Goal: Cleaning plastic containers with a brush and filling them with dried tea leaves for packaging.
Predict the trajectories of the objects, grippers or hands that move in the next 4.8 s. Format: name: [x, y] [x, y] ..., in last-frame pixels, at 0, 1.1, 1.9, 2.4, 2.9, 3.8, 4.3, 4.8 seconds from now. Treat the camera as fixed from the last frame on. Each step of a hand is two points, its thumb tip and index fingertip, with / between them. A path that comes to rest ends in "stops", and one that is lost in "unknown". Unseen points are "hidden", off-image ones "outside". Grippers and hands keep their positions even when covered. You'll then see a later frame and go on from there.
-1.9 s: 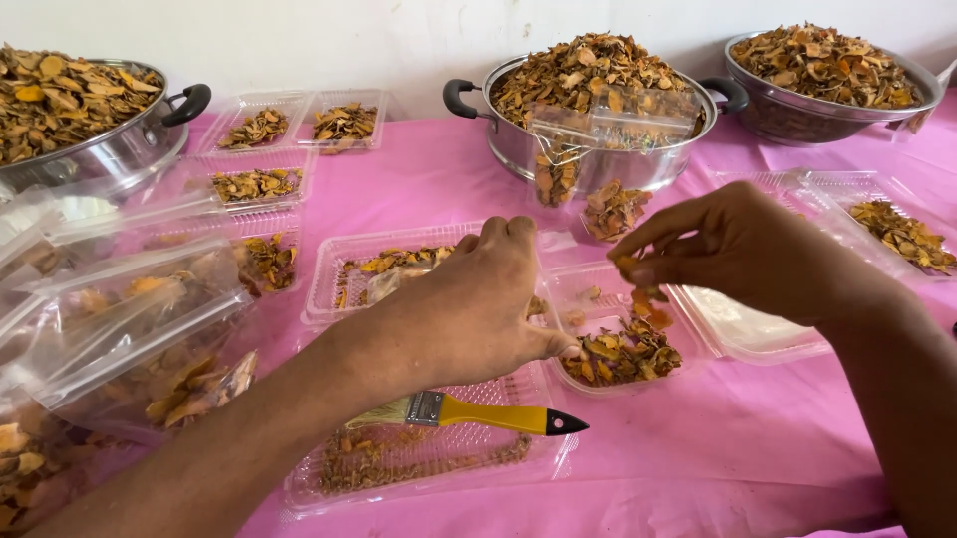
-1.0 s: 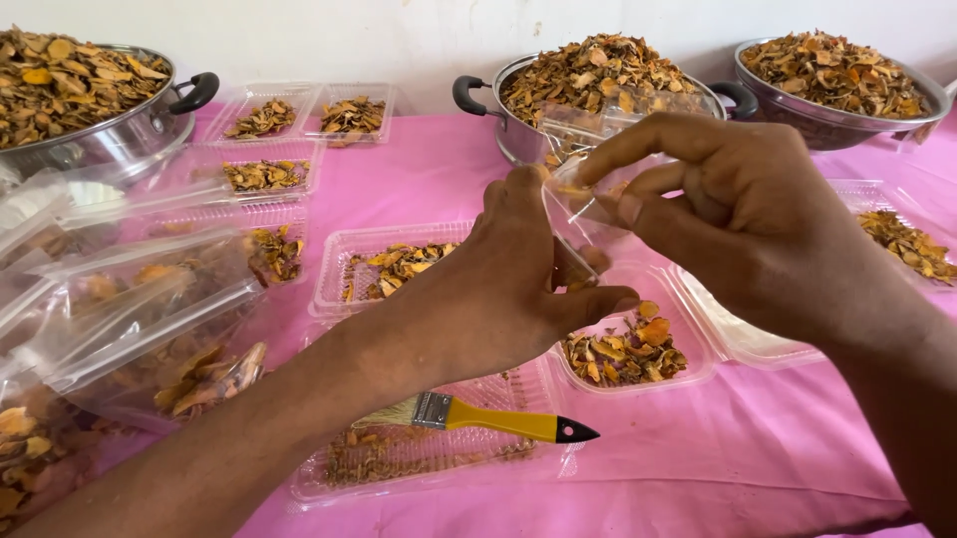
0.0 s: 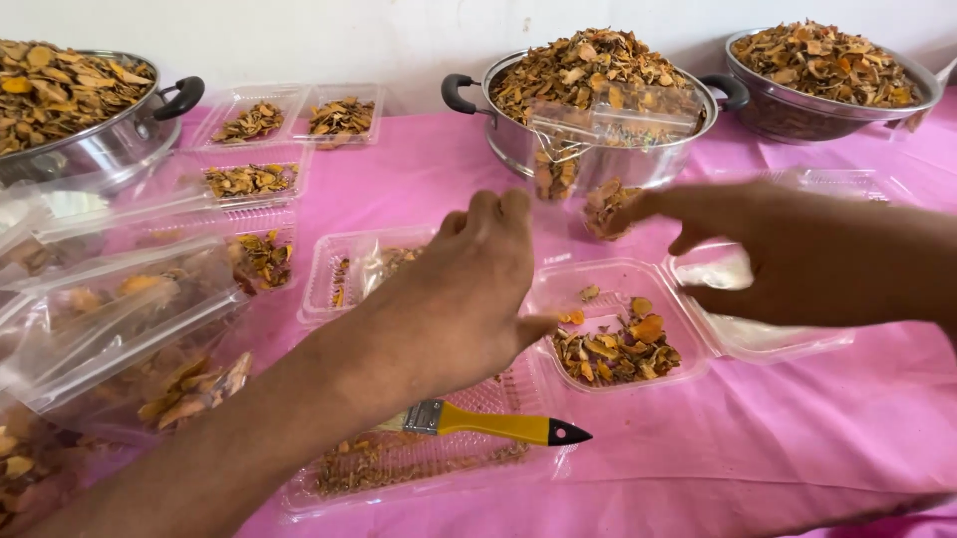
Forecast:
small clear zip bag: [541, 247] [535, 274] [533, 261] [559, 271] [556, 260] [530, 281] stops
portion of dried tea leaves: [616, 350] [591, 334] [612, 364] [612, 364] [612, 364] [595, 350] [591, 343] [597, 348]
left hand: [558, 344]/[523, 220] [553, 346]/[514, 247] [560, 352]/[523, 258] [598, 340]/[541, 239] [592, 336]/[529, 253] [549, 351]/[508, 248] [551, 347]/[511, 260] [546, 343]/[512, 273]
right hand: [693, 295]/[610, 236] [597, 354]/[574, 280] [612, 341]/[594, 340] [583, 247]/[564, 243] [606, 250]/[561, 245] [612, 332]/[567, 326] [579, 367]/[564, 351] [581, 348]/[569, 341]

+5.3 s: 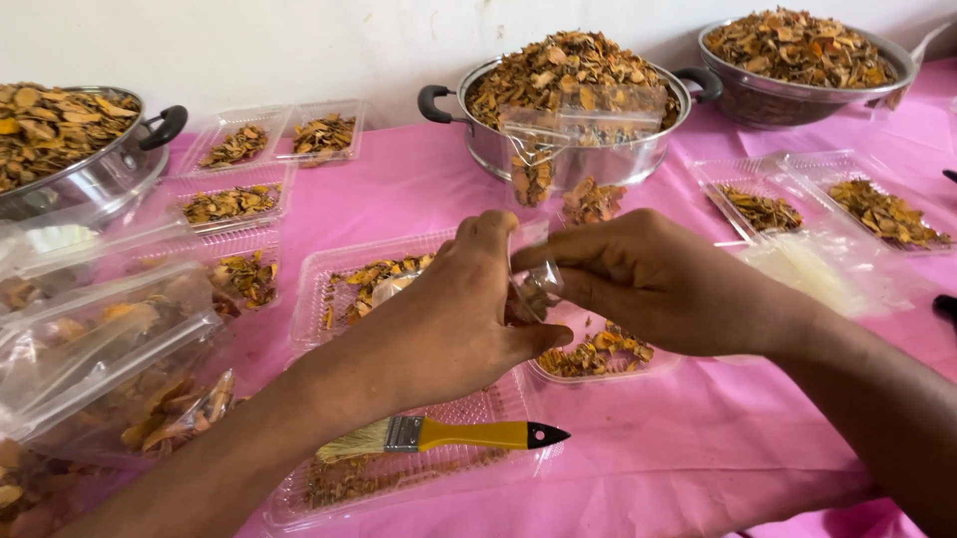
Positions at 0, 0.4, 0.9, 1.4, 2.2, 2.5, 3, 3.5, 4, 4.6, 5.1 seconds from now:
small clear zip bag: [531, 281] [516, 294] [519, 295] [517, 297] [516, 300] [514, 300] [515, 300] [518, 297] [511, 293] stops
portion of dried tea leaves: [595, 354] [595, 354] [578, 354] [578, 359] [578, 359] [577, 361] [566, 356] [564, 357] [562, 367] [567, 374] [572, 379]
left hand: [577, 340]/[526, 249] [539, 356]/[497, 260] [553, 339]/[492, 267] [554, 332]/[491, 273] [546, 356]/[491, 270] [548, 347]/[491, 265] [549, 339]/[492, 278] [540, 355]/[493, 263] [536, 349]/[488, 262] [537, 353]/[486, 256] [540, 346]/[485, 254]
right hand: [552, 275]/[504, 268] [626, 293]/[581, 280] [593, 344]/[568, 340] [611, 340]/[588, 332] [608, 345]/[561, 329] [631, 366]/[573, 339] [598, 372]/[542, 320] [579, 386]/[536, 341] [565, 393]/[536, 365] [580, 396]/[536, 372] [570, 402]/[539, 392]

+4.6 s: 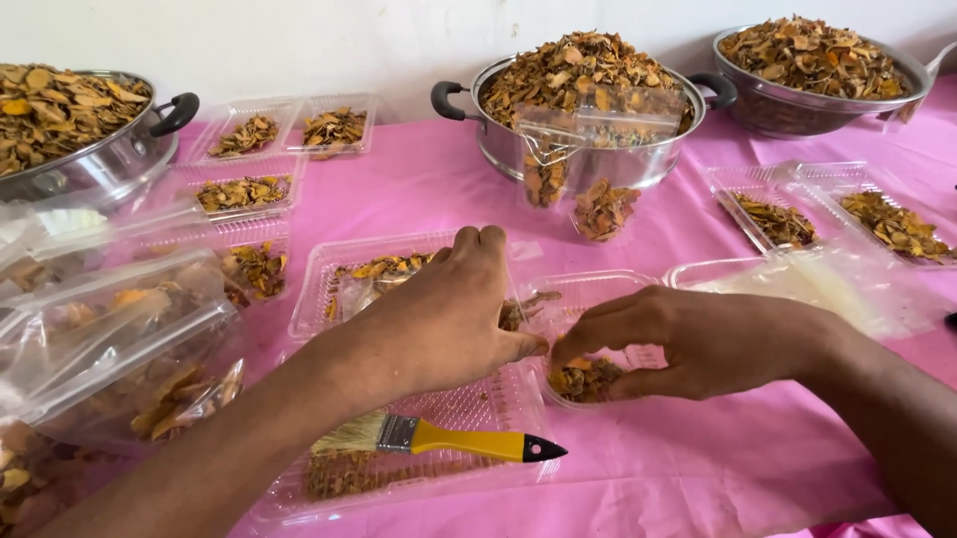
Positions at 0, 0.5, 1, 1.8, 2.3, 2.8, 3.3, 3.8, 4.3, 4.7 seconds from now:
small clear zip bag: [523, 293] [523, 290] [526, 277] [535, 253] [535, 249] [547, 242] [548, 298] [543, 303] stops
portion of dried tea leaves: [583, 378] [588, 383] [582, 373] [542, 254] [531, 288] [529, 295] hidden hidden hidden hidden
left hand: [552, 356]/[501, 257] [555, 348]/[501, 254] [554, 334]/[509, 259] [578, 302]/[514, 239] [578, 304]/[517, 212] [594, 304]/[529, 188] [561, 372]/[531, 272] [551, 371]/[520, 285] [554, 367]/[520, 279] [546, 369]/[519, 283]
right hand: [596, 400]/[551, 375] [585, 406]/[552, 395] [573, 387]/[560, 382] [544, 242]/[535, 238] [614, 249]/[565, 239] [614, 288]/[516, 267] [643, 344]/[589, 308] [615, 330]/[582, 306] [611, 350]/[577, 321] [618, 330]/[585, 311]

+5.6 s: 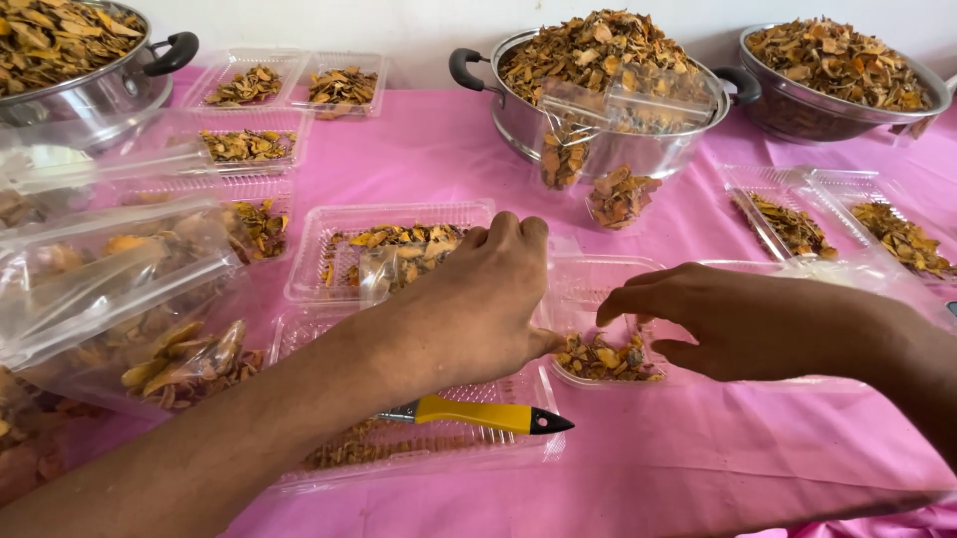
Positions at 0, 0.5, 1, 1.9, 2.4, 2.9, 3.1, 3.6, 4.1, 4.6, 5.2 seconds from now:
small clear zip bag: [561, 279] [559, 281] [561, 283] [559, 283] [558, 280] [549, 271] [543, 258] [537, 249] [542, 244] [564, 222] [549, 251]
left hand: [563, 353]/[536, 266] [580, 354]/[535, 261] [570, 351]/[534, 266] [547, 348]/[531, 265] [550, 346]/[529, 272] [561, 346]/[523, 249] [557, 338]/[519, 237] [557, 328]/[511, 226] [556, 330]/[518, 228] [606, 288]/[552, 204] [563, 334]/[530, 218]
right hand: [658, 344]/[596, 328] [597, 372]/[577, 365] [635, 379]/[583, 321] [587, 374]/[547, 332] [572, 375]/[553, 360] [574, 381]/[550, 362] [572, 381]/[552, 368] [572, 378]/[551, 368] [613, 334]/[589, 321] [584, 213]/[556, 216] [650, 260]/[631, 250]

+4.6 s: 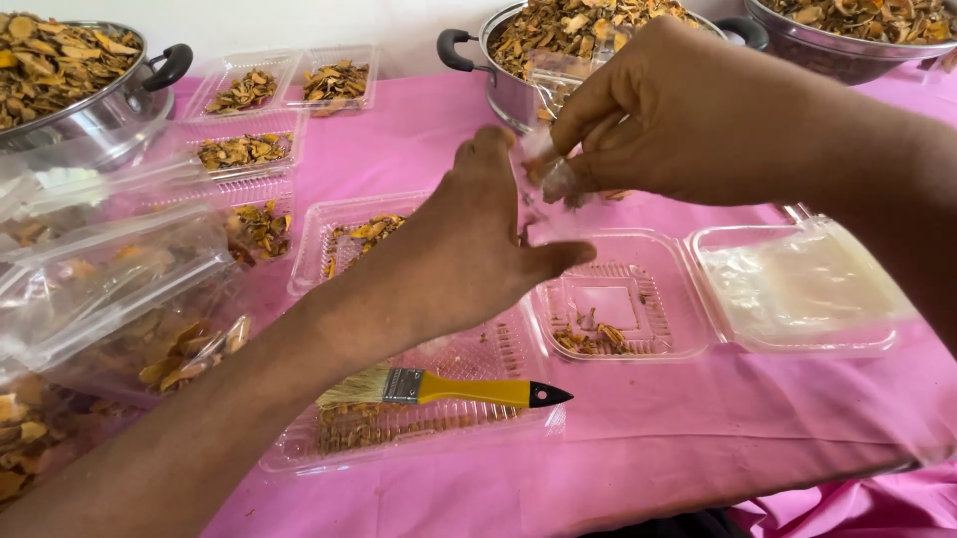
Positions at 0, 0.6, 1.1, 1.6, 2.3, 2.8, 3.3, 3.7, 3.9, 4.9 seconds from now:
small clear zip bag: [546, 191] [536, 223] [531, 256] [532, 248] [533, 251] [534, 247] [533, 247] [531, 234] [534, 220] [553, 177]
portion of dried tea leaves: hidden hidden [516, 292] [516, 287] [518, 287] [520, 281] [519, 281] [520, 267] [525, 258] [546, 198]
left hand: [591, 255]/[535, 175] [555, 305]/[517, 191] [553, 325]/[507, 192] [543, 324]/[508, 212] [545, 325]/[505, 220] [547, 323]/[506, 218] [549, 323]/[508, 225] [551, 313]/[504, 199] [566, 299]/[515, 182] [530, 119]/[508, 143]
right hand: [564, 181]/[538, 186] [641, 223]/[622, 216] [597, 341]/[576, 343] [591, 350]/[576, 347] [585, 359]/[552, 349] [589, 359]/[552, 346] [595, 362]/[564, 351] [602, 340]/[580, 338] [625, 227]/[602, 219] [618, 128]/[578, 111]

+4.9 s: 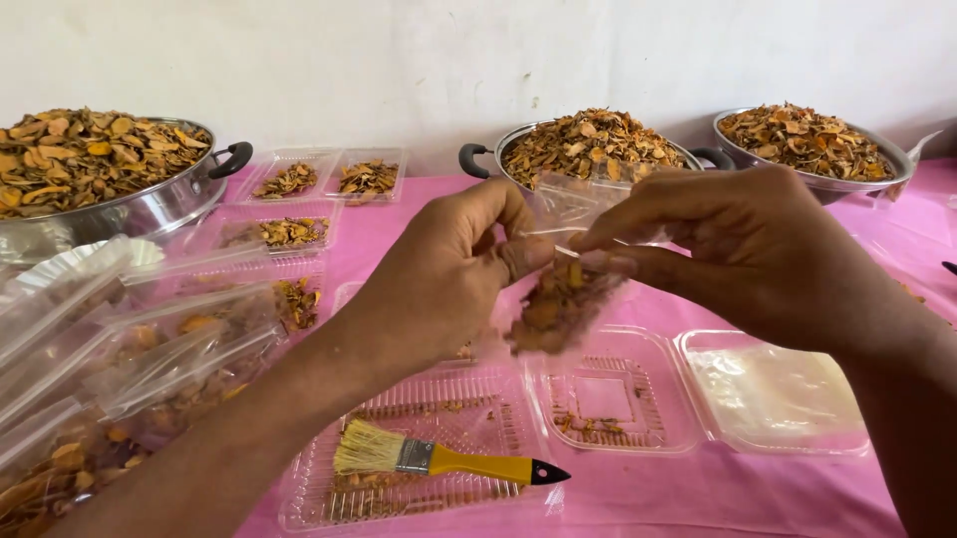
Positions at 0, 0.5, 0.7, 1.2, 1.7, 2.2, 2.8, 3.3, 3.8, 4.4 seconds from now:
small clear zip bag: [564, 291] [556, 327] [551, 341] [542, 351] [550, 360] [602, 332] [592, 334] [577, 356] [571, 357] [575, 365]
portion of dried tea leaves: [558, 306] [533, 355] [524, 368] [511, 384] [522, 388] [594, 371] [584, 367] [566, 380] stops
left hand: [547, 248]/[530, 264] [564, 256]/[535, 279] [569, 267]/[543, 290] [573, 265]/[538, 292] [584, 275]/[553, 297] [573, 259]/[535, 285] [561, 281]/[530, 303] [584, 314]/[574, 330] [587, 311]/[557, 341] [587, 316]/[573, 340]
right hand: [612, 261]/[583, 245] [593, 346]/[559, 300] [598, 355]/[558, 322] [611, 392]/[566, 367] [614, 370]/[565, 350] [646, 276]/[676, 202] [637, 277]/[642, 267] [619, 303]/[623, 290] [605, 312]/[600, 286] [613, 324]/[615, 306]

